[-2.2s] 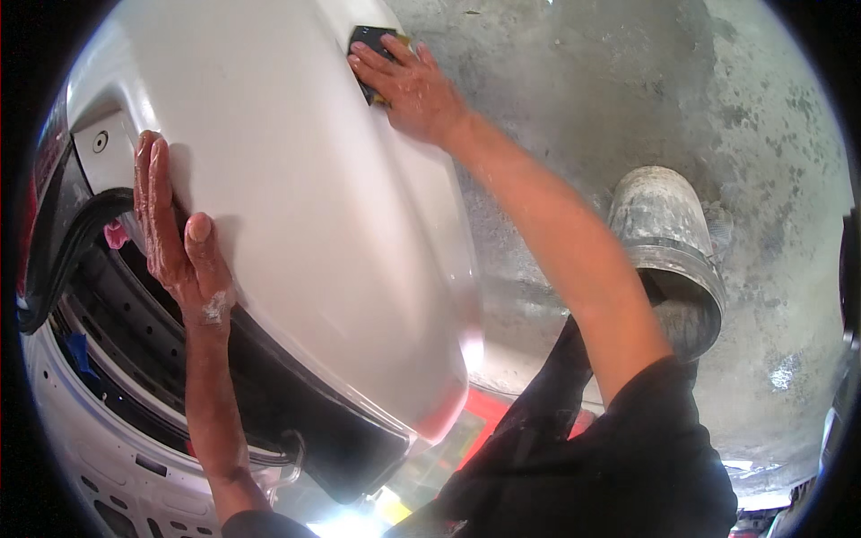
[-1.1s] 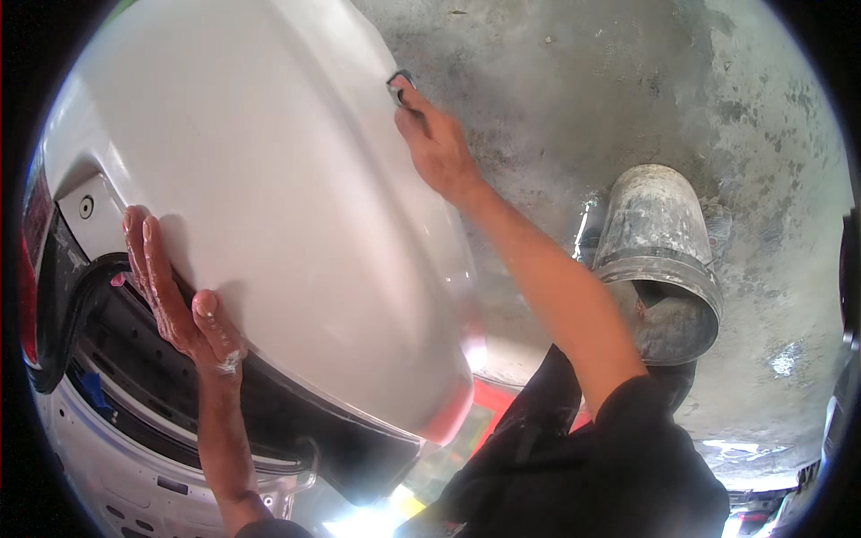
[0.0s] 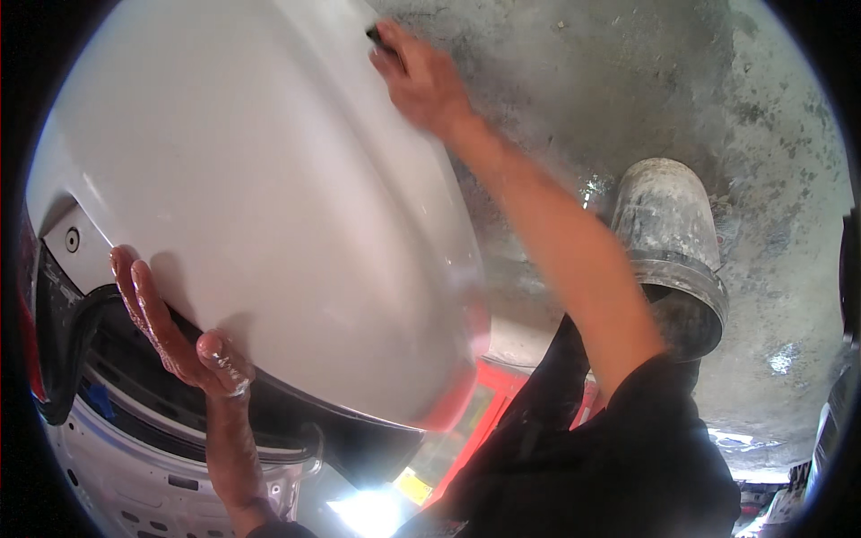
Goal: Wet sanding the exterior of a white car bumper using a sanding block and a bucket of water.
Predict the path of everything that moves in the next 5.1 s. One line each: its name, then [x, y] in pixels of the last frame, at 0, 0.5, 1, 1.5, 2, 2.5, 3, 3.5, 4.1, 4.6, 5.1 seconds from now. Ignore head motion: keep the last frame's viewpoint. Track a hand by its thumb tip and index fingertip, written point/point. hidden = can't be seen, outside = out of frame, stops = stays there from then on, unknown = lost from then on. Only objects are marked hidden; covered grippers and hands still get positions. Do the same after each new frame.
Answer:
sanding block wrapped in black sandpaper: [381, 40] [419, 119] [377, 64] [386, 72] [396, 80] [429, 125] [464, 212] [455, 201] [411, 94] [368, 138] [356, 162]
left hand: [208, 346]/[137, 253] [208, 352]/[136, 256] [204, 352]/[131, 263] [209, 356]/[134, 263] [208, 356]/[135, 264] [204, 359]/[133, 268] [205, 359]/[135, 269] [202, 349]/[128, 269] [278, 359]/[224, 323] [214, 338]/[148, 263] [195, 335]/[129, 256]
right hand: [374, 58]/[378, 44] [417, 140]/[427, 103] [374, 72]/[374, 57] [334, 2]/[343, 1] [394, 99]/[393, 69] [431, 142]/[429, 120] [460, 213]/[458, 191] [454, 208]/[453, 194] [411, 126]/[410, 112] [378, 177]/[370, 146] [349, 194]/[349, 144]

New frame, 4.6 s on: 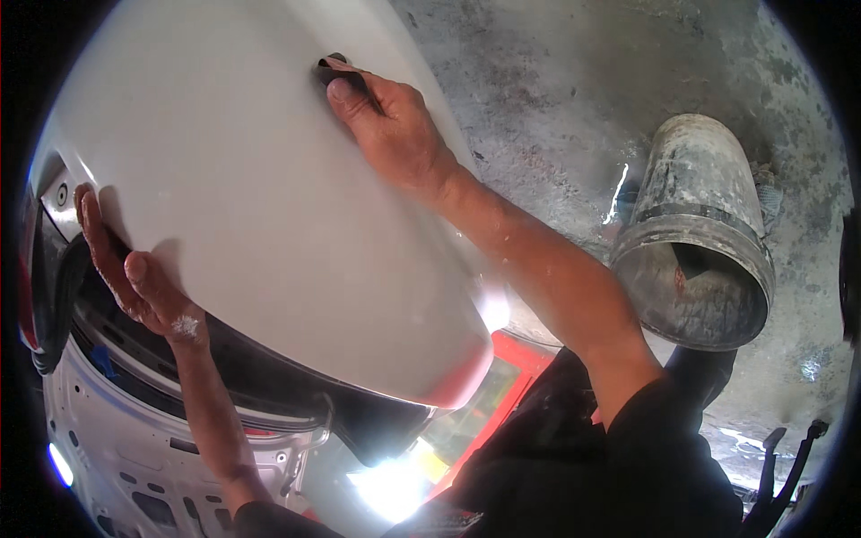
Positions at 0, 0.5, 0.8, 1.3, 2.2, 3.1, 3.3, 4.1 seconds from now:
sanding block wrapped in black sandpaper: [338, 74] [325, 99] [329, 92] [290, 79] [256, 103] [123, 146] [159, 253] [76, 151]
left hand: [145, 272]/[100, 203] [130, 269]/[94, 203] [136, 257]/[100, 183] [132, 250]/[97, 187] [130, 245]/[91, 192] [107, 246]/[75, 218] [121, 242]/[76, 231] [123, 240]/[82, 221]
right hand: [346, 112]/[345, 84] [315, 131]/[319, 83] [321, 150]/[316, 73] [286, 147]/[275, 75] [244, 174]/[254, 86] [148, 200]/[109, 140] [191, 302]/[143, 246] [81, 190]/[81, 130]

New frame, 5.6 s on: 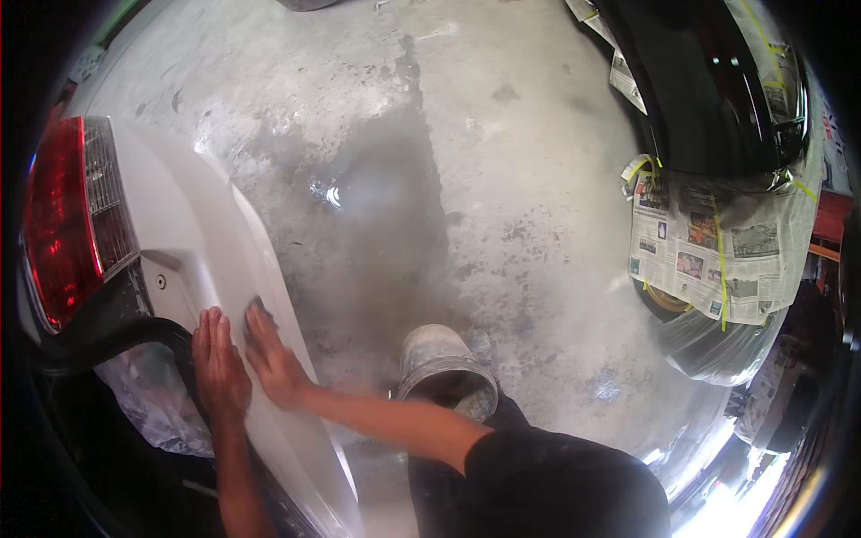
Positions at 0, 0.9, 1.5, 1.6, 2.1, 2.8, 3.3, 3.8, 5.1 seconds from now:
sanding block wrapped in black sandpaper: [257, 320] [261, 328] [252, 283] [271, 357] [277, 364] [276, 242] [473, 358] [454, 387] [226, 310]
left hand: [226, 347]/[222, 316] [231, 339]/[223, 309] [231, 339]/[226, 306] [229, 343]/[223, 311] [228, 339]/[224, 308] [232, 332]/[232, 301] [248, 329]/[231, 303] [321, 443]/[283, 440] [350, 499]/[329, 497]
right hand: [247, 335]/[250, 298] [252, 337]/[248, 297] [247, 304]/[252, 271] [269, 382]/[268, 343] [269, 380]/[272, 342] [271, 245]/[273, 250] [473, 363]/[475, 364] [456, 389]/[463, 391] [235, 323]/[216, 306]

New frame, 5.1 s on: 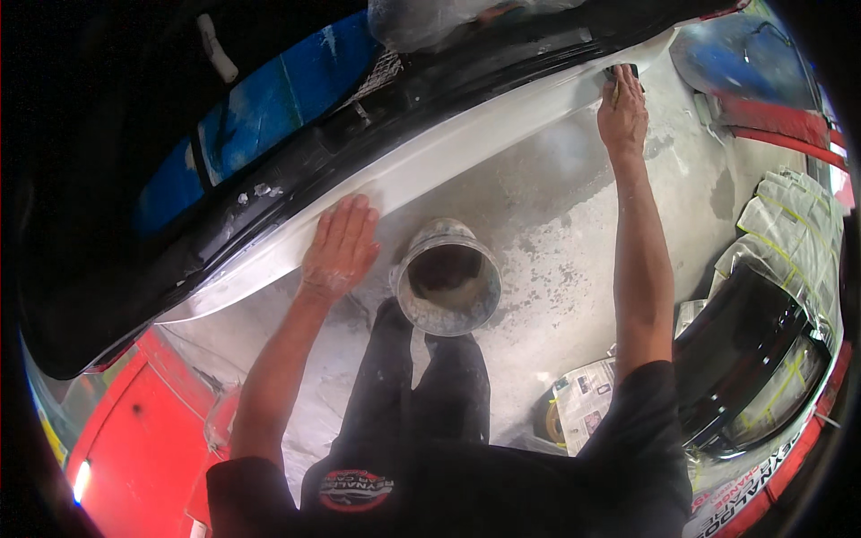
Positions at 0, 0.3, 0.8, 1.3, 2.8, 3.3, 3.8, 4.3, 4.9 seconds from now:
sanding block wrapped in black sandpaper: [622, 78] [494, 147] [424, 201] [410, 191] [531, 103] [556, 77] [541, 90] [518, 104] [518, 94]
left hand: [371, 242]/[368, 212] [381, 240]/[378, 202] [272, 301]/[248, 276] [239, 316]/[206, 304] [462, 160]/[464, 134] [457, 161]/[466, 131] [491, 132]/[499, 101] stops
right hand: [609, 83]/[617, 66] [475, 175]/[484, 136] [428, 229]/[408, 198] [407, 227]/[388, 195] [509, 107]/[538, 95] [543, 76]/[559, 71] [536, 90]/[539, 84] [515, 106]/[517, 100] [506, 98]/[519, 90]

